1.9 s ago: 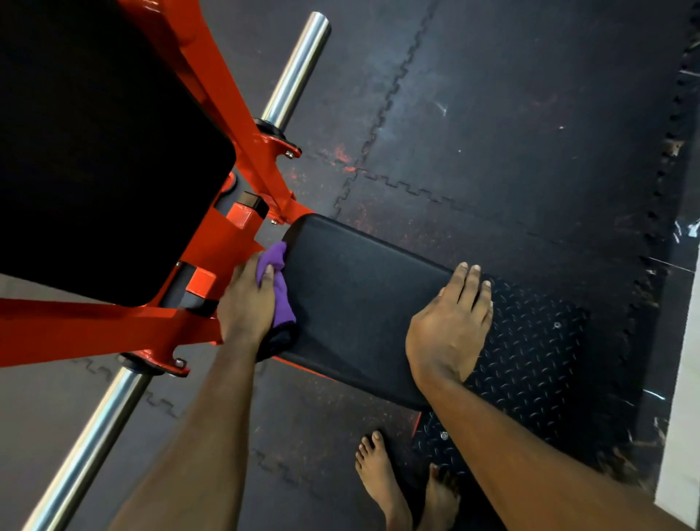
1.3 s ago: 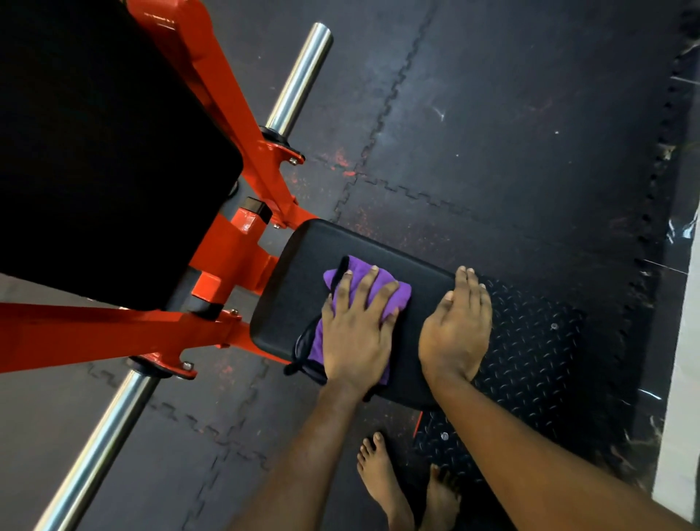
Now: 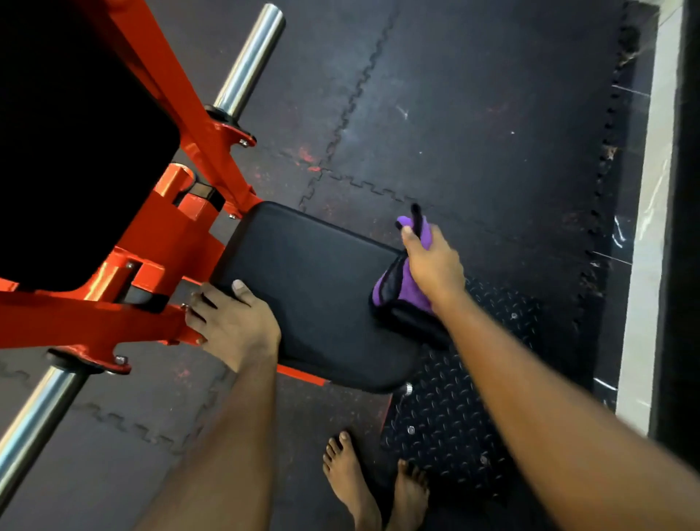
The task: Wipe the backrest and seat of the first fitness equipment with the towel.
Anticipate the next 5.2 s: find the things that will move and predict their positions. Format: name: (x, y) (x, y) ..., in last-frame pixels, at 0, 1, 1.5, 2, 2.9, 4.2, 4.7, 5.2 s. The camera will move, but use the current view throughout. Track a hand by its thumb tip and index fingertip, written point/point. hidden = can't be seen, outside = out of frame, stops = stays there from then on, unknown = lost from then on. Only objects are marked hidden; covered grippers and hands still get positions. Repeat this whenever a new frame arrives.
purple towel with black trim: (407, 285) (398, 276) (290, 232) (287, 231) (242, 268) (235, 299) (275, 324) (330, 359)
left hand: (232, 287)/(202, 289) (238, 292)/(212, 293) (234, 290)/(211, 291) (226, 293)/(205, 289) outside (300, 423)/(250, 420) unknown
right hand: (399, 228)/(409, 229) (376, 235)/(385, 236) (261, 202)/(269, 200) (239, 203)/(257, 204) (176, 309)/(200, 298) (200, 356)/(196, 336) (237, 363)/(196, 349) (267, 369)/(222, 343)

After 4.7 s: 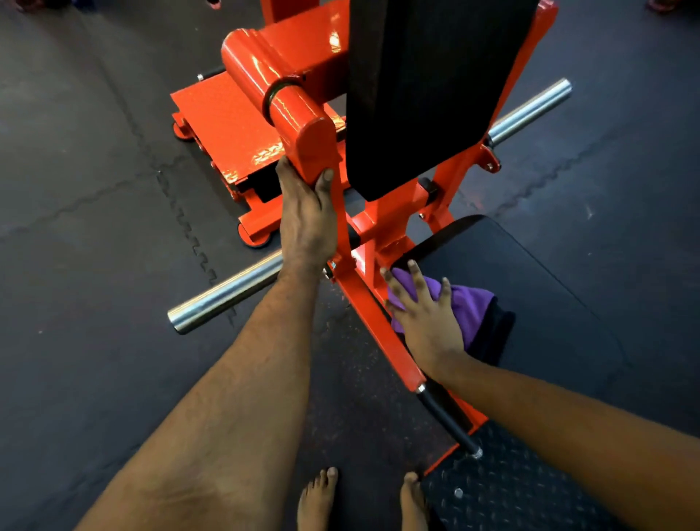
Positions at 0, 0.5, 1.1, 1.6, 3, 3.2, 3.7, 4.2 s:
purple towel with black trim: (462, 309) (496, 363) (509, 387) (521, 397) (588, 399) (559, 412) (601, 322) (680, 344)
right hand: (412, 320)/(388, 290) (430, 339)/(414, 298) (459, 360)/(459, 319) (483, 393)/(514, 357) (614, 353)/(615, 356) (598, 372)/(605, 377) (549, 266)/(557, 267) outside

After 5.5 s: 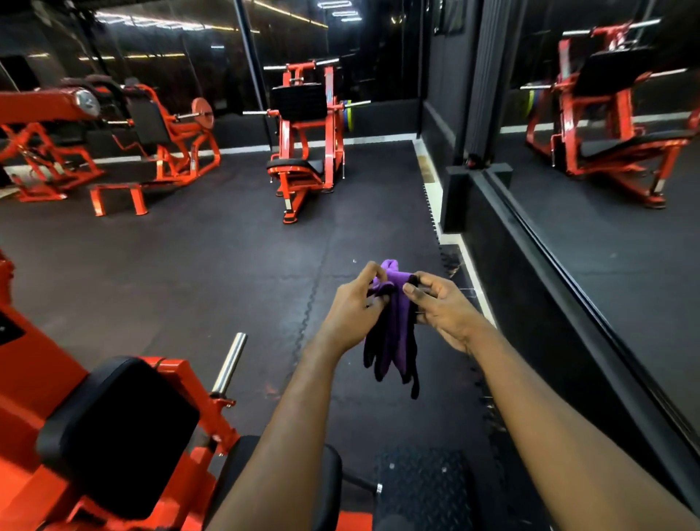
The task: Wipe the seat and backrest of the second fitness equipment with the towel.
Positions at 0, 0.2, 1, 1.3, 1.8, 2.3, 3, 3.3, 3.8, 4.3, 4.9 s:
purple towel with black trim: (394, 323) (417, 302) (410, 183) (405, 168) (396, 159) (384, 129) (368, 120) (351, 114) (334, 116) (316, 126) (302, 143)
left hand: (378, 294)/(382, 285) (354, 273)/(371, 259) (363, 167)/(360, 157) (366, 150)/(368, 151) (371, 136)/(371, 137) (376, 117)/(376, 118) (358, 118)/(357, 115) (346, 112)/(344, 111) (331, 113)/(329, 111) (309, 126)/(309, 126) (301, 145)/(300, 144)
right hand: (406, 285)/(398, 282) (450, 253)/(446, 260) (458, 152)/(455, 156) (443, 146)/(443, 150) (401, 133)/(403, 134) (381, 119)/(381, 117) (367, 113)/(365, 109) (357, 112)/(355, 108) (337, 114)/(337, 115) (314, 123)/(314, 122) (298, 142)/(298, 141)

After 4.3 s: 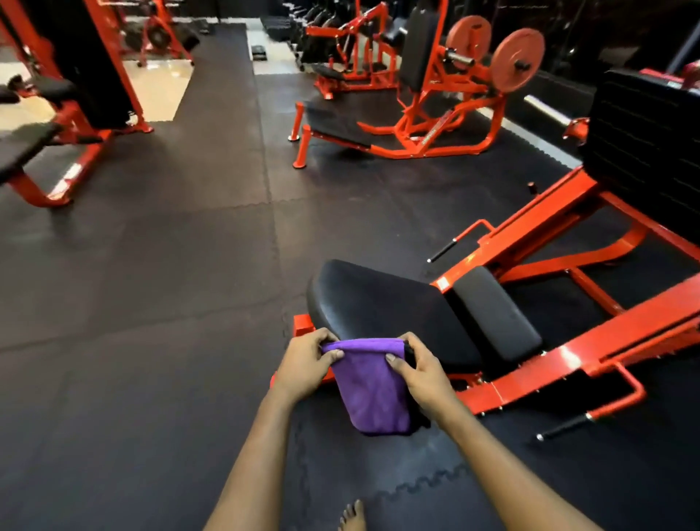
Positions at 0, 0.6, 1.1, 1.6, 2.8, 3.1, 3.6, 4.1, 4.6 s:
purple towel with black trim: (372, 383) (366, 332) (345, 330) (324, 292) (332, 269) (332, 271) (330, 274) (353, 328) (343, 318)
left hand: (338, 356)/(336, 352) (342, 337)/(340, 334) (318, 360)/(317, 351) (331, 354)/(325, 342) (315, 332)/(313, 317) (315, 332)/(312, 320) (317, 335)/(314, 321) (308, 317)/(310, 303) (303, 312)/(313, 302)
right hand: (391, 360)/(394, 357) (369, 313)/(370, 310) (333, 350)/(321, 332) (312, 286)/(307, 286) (331, 262)/(326, 261) (333, 264)/(326, 261) (327, 268)/(320, 265) (352, 340)/(337, 329) (332, 318)/(324, 304)

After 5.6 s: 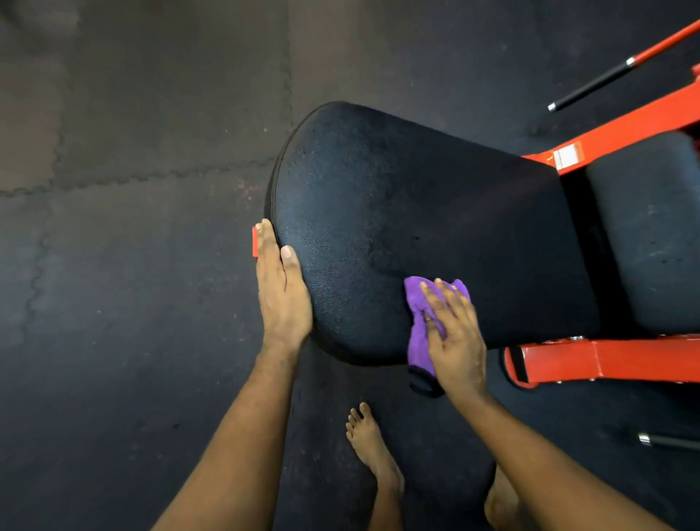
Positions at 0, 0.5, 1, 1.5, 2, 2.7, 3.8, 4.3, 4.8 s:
purple towel with black trim: (429, 326) (414, 307) (423, 319) (402, 292) (377, 229) (353, 132) (422, 141) (394, 176) (412, 233)
left hand: (284, 250)/(265, 225) (287, 258)/(264, 230) (283, 256)/(267, 230) (279, 250)/(265, 224) (272, 239)/(278, 236) (284, 197)/(280, 183) (285, 197)/(276, 180) (287, 202)/(273, 182) (291, 199)/(283, 191)
right hand: (429, 314)/(425, 287) (387, 322)/(380, 281) (396, 331)/(384, 287) (372, 285)/(355, 261) (361, 227)/(343, 199) (347, 126)/(332, 99) (421, 143)/(411, 113) (408, 189)/(387, 157) (413, 227)/(393, 207)

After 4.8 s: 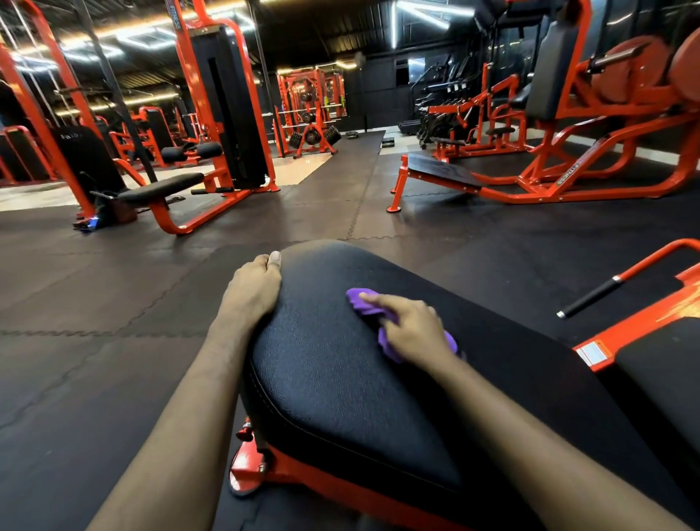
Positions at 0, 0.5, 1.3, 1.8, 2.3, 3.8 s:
purple towel with black trim: (385, 324) (431, 321) (481, 423) (445, 348) (397, 308) (373, 301)
left hand: (273, 252)/(274, 263) (305, 309)/(299, 290) (322, 331)/(319, 312) (321, 324)/(315, 330) (322, 311)/(318, 313) (319, 317)/(314, 317)
right hand: (385, 317)/(365, 292) (428, 322)/(415, 300) (461, 402)/(446, 367) (446, 336)/(435, 311) (393, 296)/(376, 274) (355, 303)/(334, 279)

